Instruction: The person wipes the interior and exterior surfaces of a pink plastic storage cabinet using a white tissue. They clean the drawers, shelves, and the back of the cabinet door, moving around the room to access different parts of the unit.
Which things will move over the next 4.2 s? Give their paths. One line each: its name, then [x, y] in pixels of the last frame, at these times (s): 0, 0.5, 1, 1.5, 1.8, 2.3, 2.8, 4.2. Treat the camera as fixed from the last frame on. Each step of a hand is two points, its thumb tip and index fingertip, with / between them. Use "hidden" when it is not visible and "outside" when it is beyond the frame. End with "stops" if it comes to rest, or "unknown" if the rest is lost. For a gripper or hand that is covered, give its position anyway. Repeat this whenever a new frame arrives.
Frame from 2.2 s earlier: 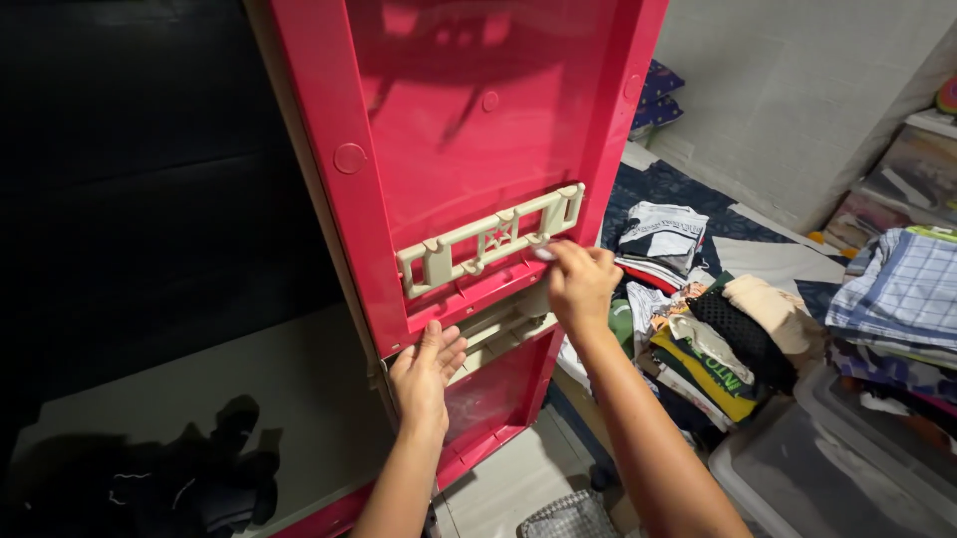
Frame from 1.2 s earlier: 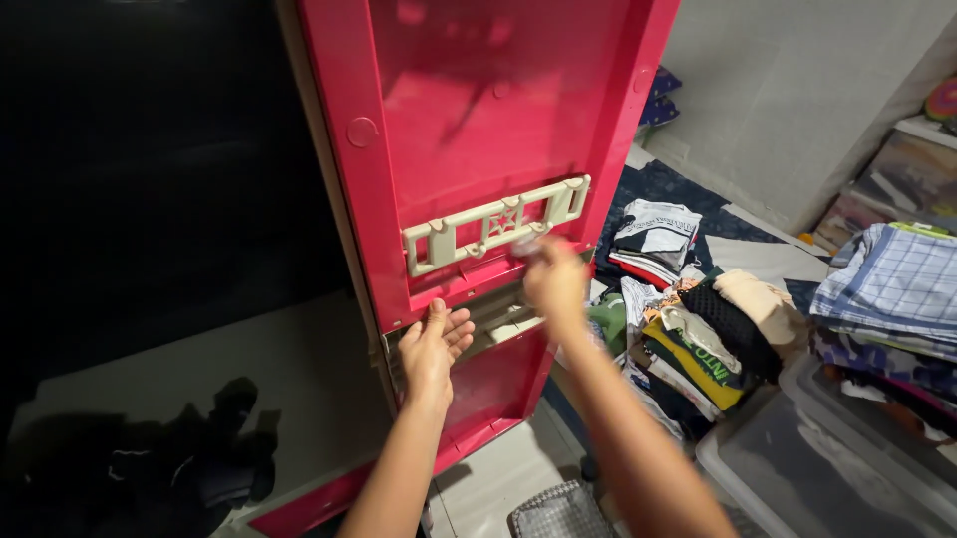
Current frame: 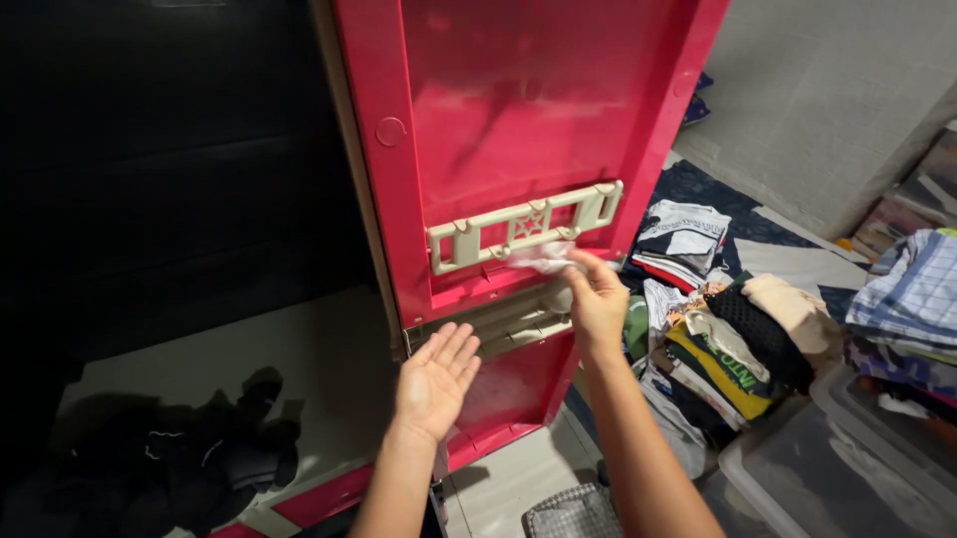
crumpled white tissue: [541, 259] [535, 248] [455, 196] [424, 136] [492, 181] [535, 6] outside outside
left hand: [435, 337]/[456, 322] [438, 329]/[472, 317] [416, 337]/[452, 324] [415, 306]/[449, 296] [403, 263]/[444, 257] [429, 186]/[455, 187] [428, 197]/[450, 200] [433, 192]/[464, 188]
right hand: [559, 273]/[555, 255] [540, 255]/[535, 241] [454, 236]/[445, 216] [422, 181]/[425, 160] [521, 177]/[511, 170] [529, 47]/[525, 25] outside outside

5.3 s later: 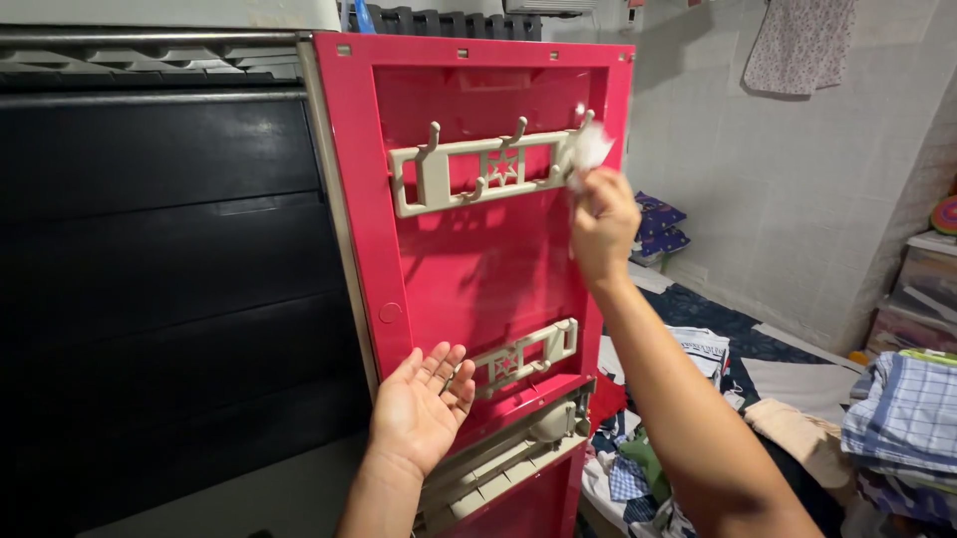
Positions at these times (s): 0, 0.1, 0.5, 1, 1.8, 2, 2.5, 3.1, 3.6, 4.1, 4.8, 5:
crumpled white tissue: [589, 149] [571, 106] [539, 213] [516, 314] [522, 305] [500, 328] [454, 374] [523, 341] [605, 276] [571, 363] [479, 406] [518, 392]
white tissue piece: hidden hidden hidden hidden hidden hidden hidden [507, 382] [535, 391] [478, 481] [453, 509] [456, 509]
left hand: [417, 349]/[444, 345] [418, 348]/[445, 343] [417, 347]/[444, 342] [413, 417]/[427, 410] [441, 424]/[455, 408] [449, 428]/[458, 400] [431, 416]/[451, 404] [444, 422]/[465, 411] [534, 428]/[544, 418] [463, 474]/[478, 473] [449, 495]/[464, 492] [444, 507]/[454, 502]
right hand: [574, 183]/[570, 158] [573, 174]/[561, 148] [546, 243]/[547, 216] [528, 336]/[512, 319] [514, 323]/[517, 308] [519, 335]/[505, 331] [476, 371]/[458, 369] [524, 325]/[542, 328] [599, 315]/[583, 298] [552, 380]/[559, 364] [464, 452]/[469, 430] [501, 424]/[510, 394]

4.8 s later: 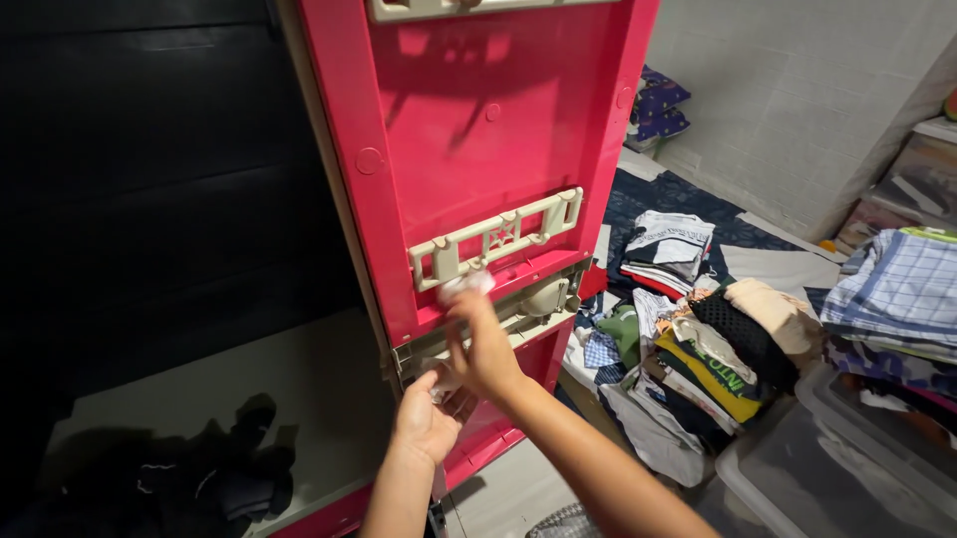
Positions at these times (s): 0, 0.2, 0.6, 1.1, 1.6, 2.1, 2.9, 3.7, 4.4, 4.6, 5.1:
crumpled white tissue: [468, 285] [510, 272] [531, 263] [408, 330] [511, 313] [406, 331] [463, 272] [432, 280] [436, 292] [448, 215] [494, 199]
left hand: [437, 369]/[451, 366] [431, 379]/[442, 375] [431, 377]/[442, 375] [436, 363]/[440, 358] [414, 380]/[434, 369] [396, 387]/[411, 383] [376, 403]/[390, 398] [382, 408]/[395, 403] [413, 403]/[420, 400] [434, 357]/[442, 344] [436, 293]/[441, 288]
right hand: [452, 330]/[458, 308] [490, 303]/[502, 274] [533, 268]/[546, 263] [421, 332]/[432, 325] [527, 332]/[527, 315] [428, 334]/[427, 320] [464, 285]/[480, 279] [438, 303]/[442, 300] [432, 287]/[444, 288] [450, 260]/[448, 237] [479, 229]/[474, 214]

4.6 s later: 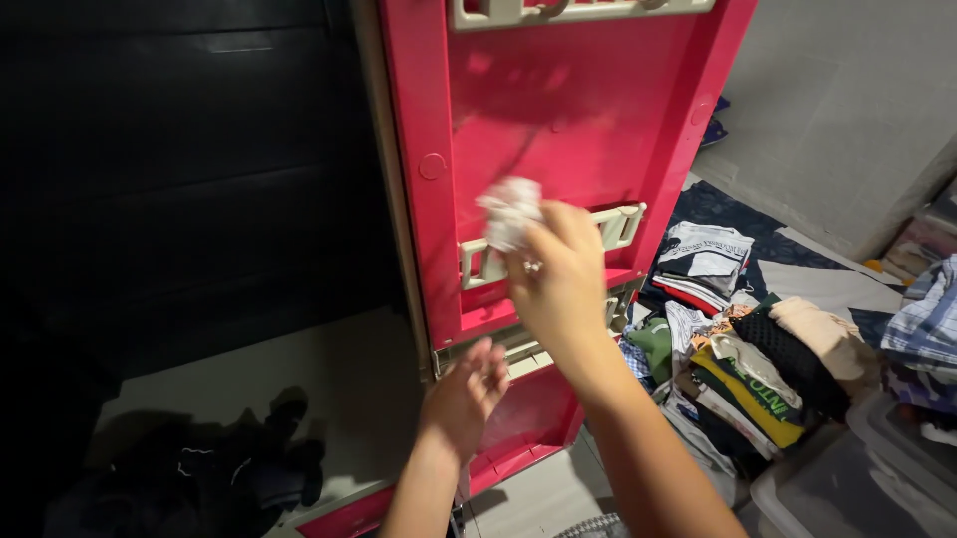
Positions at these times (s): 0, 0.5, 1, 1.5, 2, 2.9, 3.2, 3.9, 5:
crumpled white tissue: [511, 212] [558, 199] [471, 288] [547, 222] [574, 252] [602, 238] [637, 243] [627, 213] [480, 310]
left hand: [479, 354]/[485, 342] [485, 290]/[489, 285] [468, 304]/[489, 291] [516, 319]/[543, 313] [508, 331]/[541, 329] [485, 355]/[508, 358] [491, 359]/[509, 364] [504, 364]/[521, 370] [466, 385]/[480, 388]
right hand: [511, 258]/[510, 234] [541, 228]/[537, 213] [475, 308]/[481, 296] [558, 234]/[555, 231] [582, 267]/[581, 251] [591, 242]/[595, 242] [640, 238]/[624, 248] [618, 238]/[614, 222] [494, 327]/[493, 308]

